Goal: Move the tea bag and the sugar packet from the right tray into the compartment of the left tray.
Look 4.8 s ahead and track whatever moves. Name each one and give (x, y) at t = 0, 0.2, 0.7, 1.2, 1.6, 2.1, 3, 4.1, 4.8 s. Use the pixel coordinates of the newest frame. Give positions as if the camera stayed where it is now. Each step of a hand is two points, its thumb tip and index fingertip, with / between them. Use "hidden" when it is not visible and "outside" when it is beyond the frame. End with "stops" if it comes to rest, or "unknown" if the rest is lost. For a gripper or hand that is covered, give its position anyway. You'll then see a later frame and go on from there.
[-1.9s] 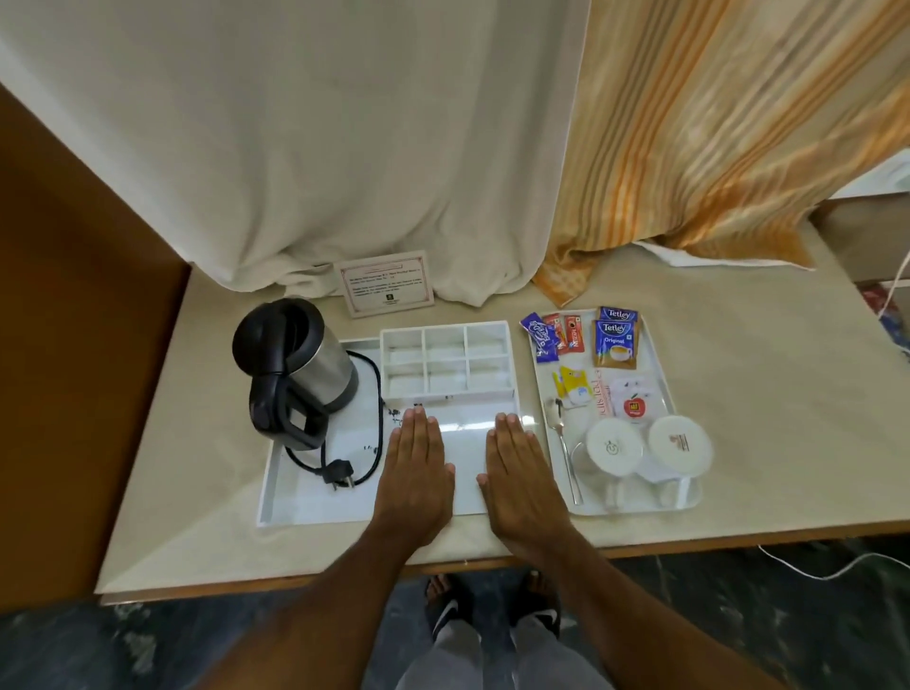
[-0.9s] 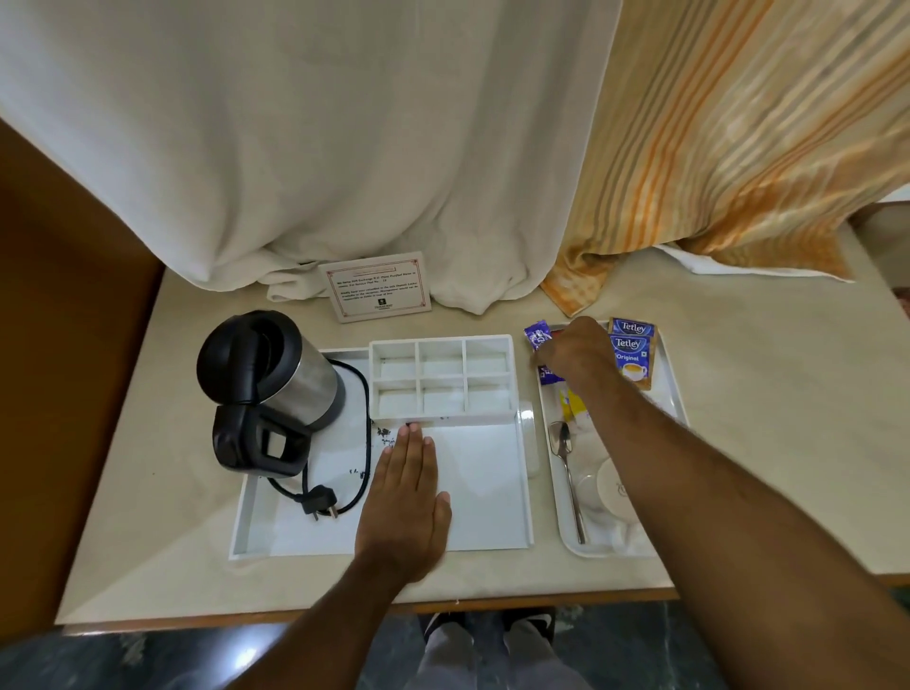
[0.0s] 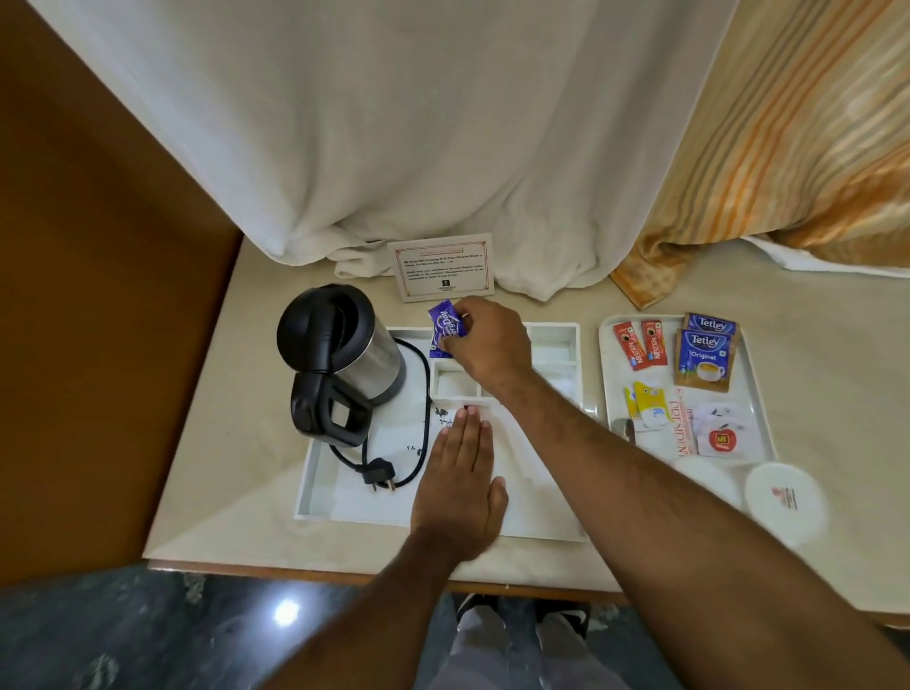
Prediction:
red coffee sachets: (641, 343) (641, 343) (641, 343) (634, 348) (628, 352) (621, 356) (513, 334) stops
blue Tetley tea bags: (705, 351) (705, 351) (705, 351) (705, 351) (705, 351) (705, 351) (705, 351) (611, 294) (538, 324)
right hand: (440, 340)/(450, 319) (445, 339)/(456, 320) (491, 321)/(501, 300) (626, 337)/(638, 327) (616, 337)/(632, 328) (615, 342)/(630, 333) (520, 338)/(537, 289) (606, 319)/(618, 299) (548, 345)/(549, 310)

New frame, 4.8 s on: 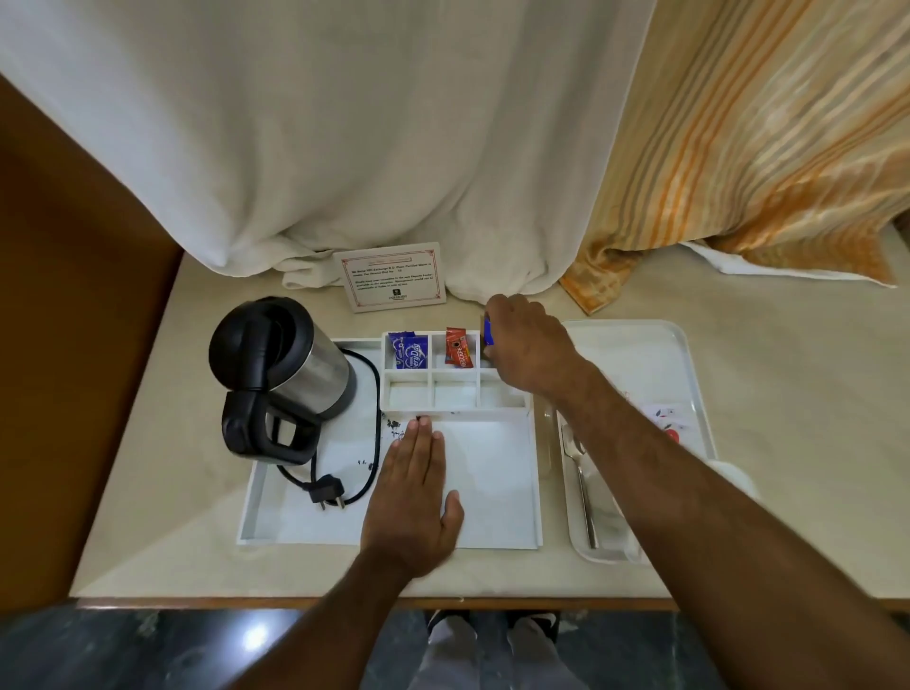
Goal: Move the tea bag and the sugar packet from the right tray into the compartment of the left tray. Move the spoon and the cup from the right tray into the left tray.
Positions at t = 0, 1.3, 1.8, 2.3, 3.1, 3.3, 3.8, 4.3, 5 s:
blue Tetley tea bags: (488, 331) (506, 349) stops
yellow sachets: hidden (415, 367) (405, 387) stops
white sugar packets with red logo: (668, 423) (668, 423) (668, 423) (668, 423) (450, 376) (438, 391) (454, 391) stops
metal spoon: (582, 484) (582, 484) (582, 484) (582, 484) (582, 484) (582, 484) (588, 502) (515, 491) (516, 455)
white cup with green mark: (606, 498) (606, 498) (606, 498) (606, 498) (606, 498) (606, 498) (606, 498) (606, 498) (638, 501)
right hand: (498, 353)/(497, 318) (428, 367)/(420, 359) (421, 373)/(412, 366) (625, 376)/(611, 346) (456, 371)/(449, 363) (453, 386)/(445, 374) (575, 445)/(574, 433) (508, 434)/(511, 423) (575, 451)/(587, 438)

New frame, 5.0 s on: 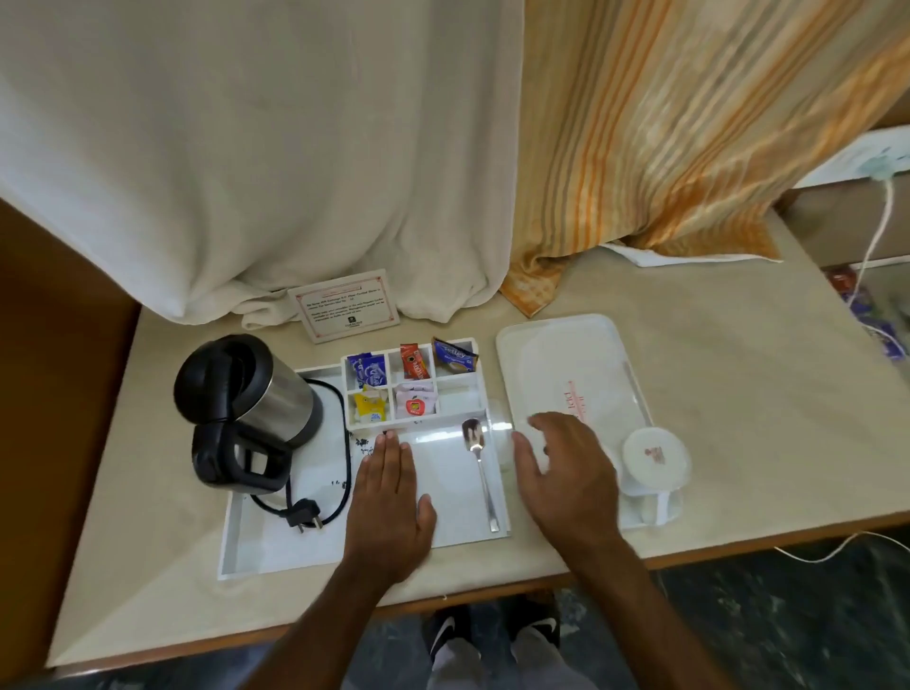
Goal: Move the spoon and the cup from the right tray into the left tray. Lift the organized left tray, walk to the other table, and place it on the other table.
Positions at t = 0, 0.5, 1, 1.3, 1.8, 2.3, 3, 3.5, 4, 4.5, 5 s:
small blue-purple sachets: (368, 368) (368, 368) (368, 368) (368, 368) (368, 368) (368, 368) (358, 380) (328, 562) outside outside outside
red coffee sachets: (414, 361) (414, 361) (414, 361) (414, 361) (414, 361) (411, 360) (405, 373) (392, 545) outside outside outside
blue Tetley tea bags: (455, 356) (455, 356) (455, 356) (455, 356) (455, 356) (461, 356) (463, 366) (466, 506) outside outside outside
yellow sachets: (370, 405) (370, 405) (370, 405) (370, 405) (370, 405) (371, 404) (360, 421) (340, 619) outside outside outside
white sugar packets with red logo: (415, 401) (415, 401) (415, 401) (415, 401) (415, 401) (416, 400) (411, 417) (408, 605) outside outside outside
metal spoon: (482, 472) (482, 472) (482, 472) (482, 472) (482, 472) (485, 472) (491, 514) outside outside outside outside
white cup with green mark: (590, 465) (594, 467) (369, 478) (368, 475) (371, 476) (379, 478) (372, 508) outside outside outside outside
white cup with red logo: (654, 460) (650, 456) (427, 471) (420, 470) (431, 466) (443, 470) (442, 500) outside outside outside outside
white tray with compartments: (363, 462) (363, 462) (363, 462) (363, 462) (363, 462) (364, 459) (352, 481) outside outside outside outside
steel and black electric kettle: (245, 403) (245, 403) (245, 403) (245, 403) (245, 403) (245, 399) (218, 418) (119, 683) outside outside outside
left hand: (426, 494)/(401, 444) (619, 499)/(580, 430) (396, 513)/(375, 451) (390, 505)/(365, 441) (368, 527)/(334, 460) (229, 490)/(228, 477) (217, 502)/(206, 503) outside outside outside outside
right hand: (524, 434)/(533, 421) (627, 489)/(637, 415) (419, 507)/(422, 426) (415, 499)/(418, 425) (423, 464)/(446, 409) (479, 425)/(489, 419) (469, 441)/(489, 423) (498, 616)/(510, 611) outside outside outside

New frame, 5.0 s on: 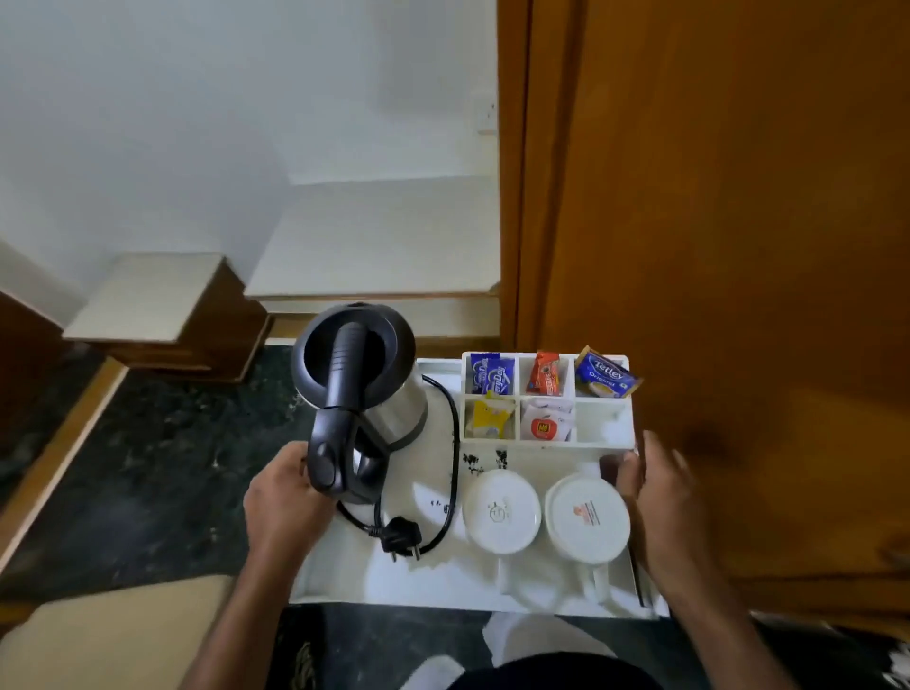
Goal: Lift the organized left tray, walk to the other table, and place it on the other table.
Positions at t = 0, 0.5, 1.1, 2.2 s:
small blue-purple sachets: (492, 373) (381, 235) (360, 182) (374, 182)
red coffee sachets: (545, 373) (420, 232) (389, 181) (401, 182)
blue Tetley tea bags: (606, 373) (473, 238) (431, 190) (435, 192)
yellow sachets: (491, 417) (379, 262) (355, 200) (371, 197)
white sugar packets with red logo: (546, 421) (433, 278) (400, 221) (409, 216)
metal spoon: (633, 558) (458, 320) (403, 232) (412, 221)
white cup with green mark: (502, 512) (390, 328) (361, 249) (376, 238)
white cup with red logo: (586, 519) (445, 320) (400, 241) (408, 232)
white tray with compartments: (475, 484) (376, 316) (353, 241) (368, 232)
steel and black electric kettle: (358, 384) (285, 250) (289, 189) (315, 187)
left hand: (339, 453)/(321, 473) (275, 299)/(265, 316) (279, 239)/(273, 242) (304, 237)/(298, 239)
right hand: (630, 452)/(645, 428) (492, 291)/(504, 279) (440, 225)/(447, 228) (439, 218)/(441, 219)

